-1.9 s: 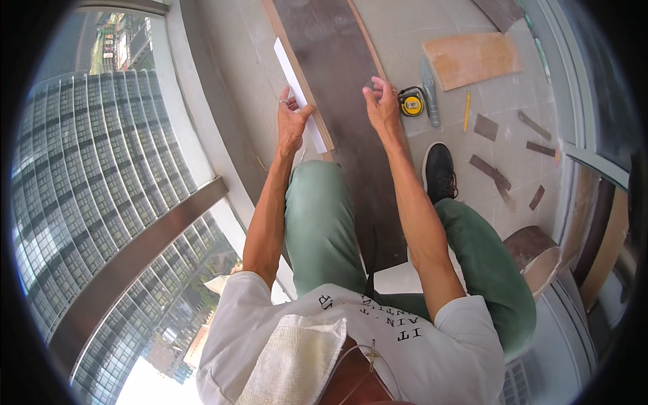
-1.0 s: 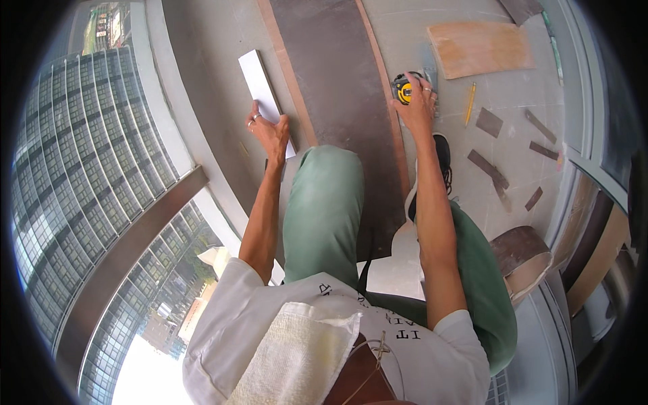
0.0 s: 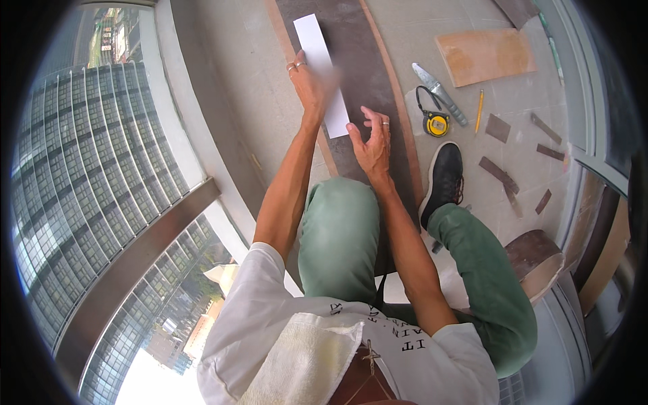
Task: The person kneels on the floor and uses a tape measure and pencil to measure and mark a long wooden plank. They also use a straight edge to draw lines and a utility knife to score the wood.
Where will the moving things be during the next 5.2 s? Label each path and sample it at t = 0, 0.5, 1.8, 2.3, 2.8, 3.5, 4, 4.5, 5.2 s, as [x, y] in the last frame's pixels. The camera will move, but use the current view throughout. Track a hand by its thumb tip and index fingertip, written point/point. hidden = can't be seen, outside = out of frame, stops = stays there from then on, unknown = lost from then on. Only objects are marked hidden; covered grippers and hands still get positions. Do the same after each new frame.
grey utility knife: [440, 93] [440, 93] [440, 93] [440, 93] [440, 93] [440, 93] [440, 93] [438, 86] [348, 32]
left hand: [335, 71]/[299, 56] [340, 60]/[303, 49] [337, 60]/[300, 49] [339, 61]/[301, 48] [338, 61]/[303, 50] [337, 62]/[301, 50] [337, 79]/[313, 44] [330, 94]/[326, 40] [329, 97]/[324, 39]
right hand: [348, 128]/[365, 109] [336, 124]/[356, 102] [330, 125]/[351, 113] [334, 125]/[354, 113] [335, 125]/[353, 113] [335, 125]/[353, 113] [359, 118]/[388, 105] [438, 103]/[446, 92] [342, 50]/[351, 48]

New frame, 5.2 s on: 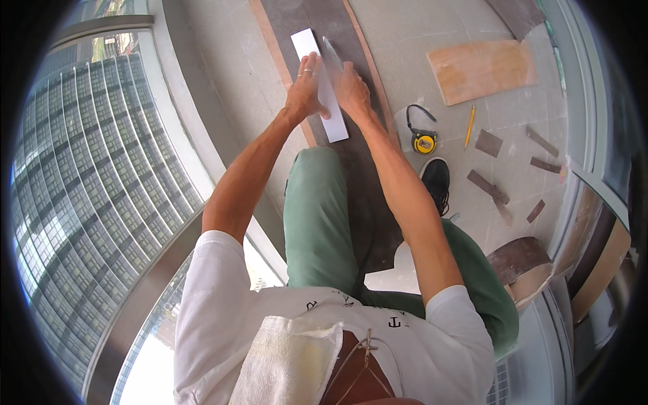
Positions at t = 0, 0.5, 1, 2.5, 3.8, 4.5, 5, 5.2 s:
grey utility knife: [336, 63] [327, 53] [343, 84] [357, 151] [326, 50] [356, 105] [330, 56] [326, 53]
left hand: [325, 114]/[319, 58] [326, 117]/[322, 58] [327, 111]/[321, 55] [325, 114]/[321, 59] [327, 112]/[323, 56] [328, 114]/[322, 58] [324, 117]/[321, 65] [315, 93]/[310, 48]
right hand: [336, 71]/[345, 67] [328, 63]/[337, 60] [344, 98]/[354, 92] [357, 162]/[365, 158] [327, 61]/[339, 61] [358, 117]/[367, 114] [333, 69]/[342, 63] [327, 65]/[336, 61]

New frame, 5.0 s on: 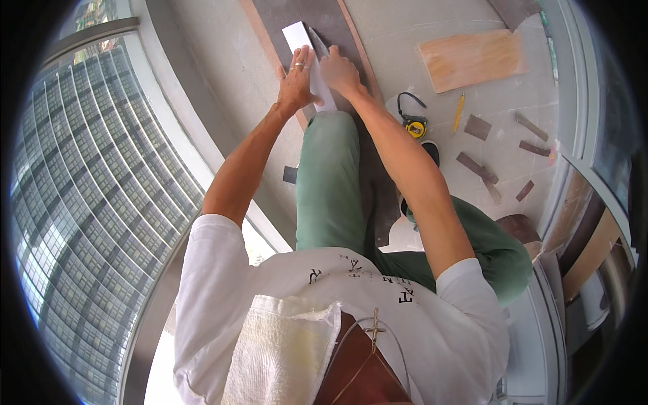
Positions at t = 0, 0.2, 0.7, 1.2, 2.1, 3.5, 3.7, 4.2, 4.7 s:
grey utility knife: [321, 47] [317, 44] [335, 92] [316, 38] [328, 71] [346, 30] [358, 35] [368, 64] [401, 83]
left hand: [317, 104]/[313, 55] [308, 82]/[301, 38] [306, 76]/[300, 34] [309, 79]/[300, 33] [308, 82]/[299, 34] [308, 79]/[299, 33] [308, 80]/[299, 32] [307, 76]/[298, 31] [305, 68]/[293, 20]
right hand: [325, 59]/[333, 52] [319, 55]/[328, 51] [338, 103]/[345, 100] [316, 50]/[325, 46] [329, 84]/[336, 80] [339, 45]/[351, 43] [350, 46]/[360, 46] [366, 76]/[370, 71] [395, 88]/[404, 76]

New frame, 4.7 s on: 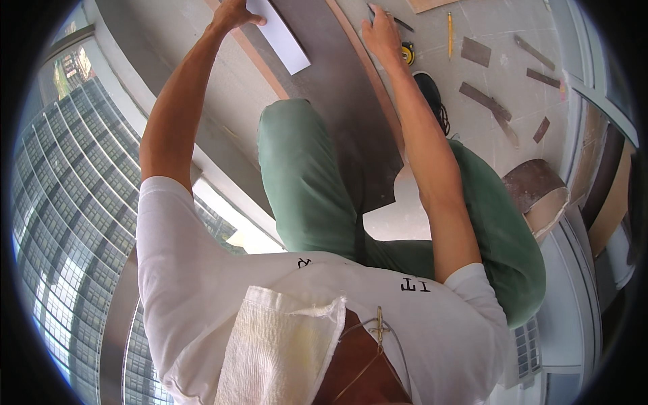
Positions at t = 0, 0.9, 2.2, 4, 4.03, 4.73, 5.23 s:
white straight edge board: [275, 28] [229, 68] [212, 125] stops
yellow and black tape measure: [406, 54] [391, 50] hidden [300, 128] stops
yellow pencil: [450, 33] [450, 33] [450, 33] [449, 26] [437, 31] [356, 89] [357, 88]
grey utility knife: [371, 13] [361, 38] stops
left hand: [261, 24]/outside [235, 36]/[207, 30] [280, 164]/[288, 155] [303, 123]/[300, 125] stops
right hand: [364, 17]/[372, 5] [376, 51]/[389, 32] [318, 148]/[326, 143] [429, 37]/[434, 38] [420, 43]/[425, 44] [342, 98]/[344, 98] [342, 96]/[345, 97]

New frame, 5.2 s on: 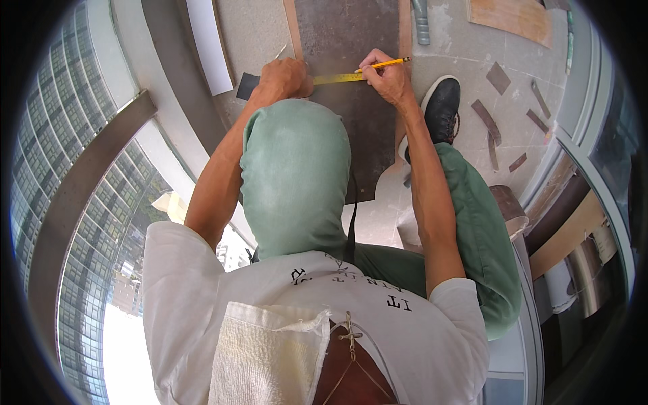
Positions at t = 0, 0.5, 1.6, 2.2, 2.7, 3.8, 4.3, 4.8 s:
white straight edge board: [209, 40] [209, 40] [209, 40] [209, 40] [209, 40] outside outside [338, 4]
yellow and black tape measure: [301, 82] [300, 83] [299, 82] [323, 29] [483, 48] [484, 75] stops
yellow pencil: [383, 65] [383, 65] [382, 61] [403, 32] [493, 59] [412, 26] [396, 15] [343, 74]
left hand: [305, 78]/[296, 81] [304, 77]/[296, 80] [303, 79]/[297, 80] outside outside [291, 26]/[251, 4] [333, 9]/outside outside
right hand: [364, 67]/[364, 69] [364, 66]/[364, 69] [364, 63]/[362, 64] [395, 36]/[394, 28] [477, 50]/[477, 52] [391, 23]/[391, 30] [380, 17]/[387, 18] [318, 84]/[349, 67]

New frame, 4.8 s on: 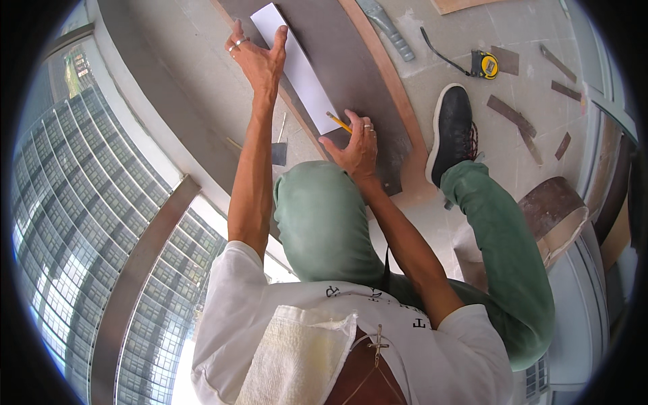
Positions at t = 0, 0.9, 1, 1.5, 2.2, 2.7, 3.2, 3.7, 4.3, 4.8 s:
white straight edge board: [299, 69] [299, 78] [299, 83] [305, 83] [305, 70] stops
yellow pencil: [341, 124] [343, 122] [346, 121] [349, 124] [346, 128] [345, 127] [344, 127] [345, 125] [421, 77] [419, 77]
grey utility knife: [388, 27] [388, 27] [388, 27] [388, 27] [388, 27] [388, 27] [388, 27] [388, 27] [388, 27] [379, 10]
left hand: [292, 31]/[243, 25] [274, 24]/[249, 17] [272, 25]/[248, 18] [288, 15]/[263, 6] [275, 17]/[264, 10] [267, 21]/[270, 9] [269, 21]/[271, 9] [271, 19]/[273, 8] stops
right hand: [326, 137]/[349, 112] [330, 138]/[350, 112] [331, 137]/[351, 113] [334, 135]/[354, 115] [333, 136]/[352, 116] [332, 135]/[352, 116] [332, 135]/[352, 118] [332, 135]/[353, 115] [420, 88]/[431, 77] [387, 30]/[398, 17]

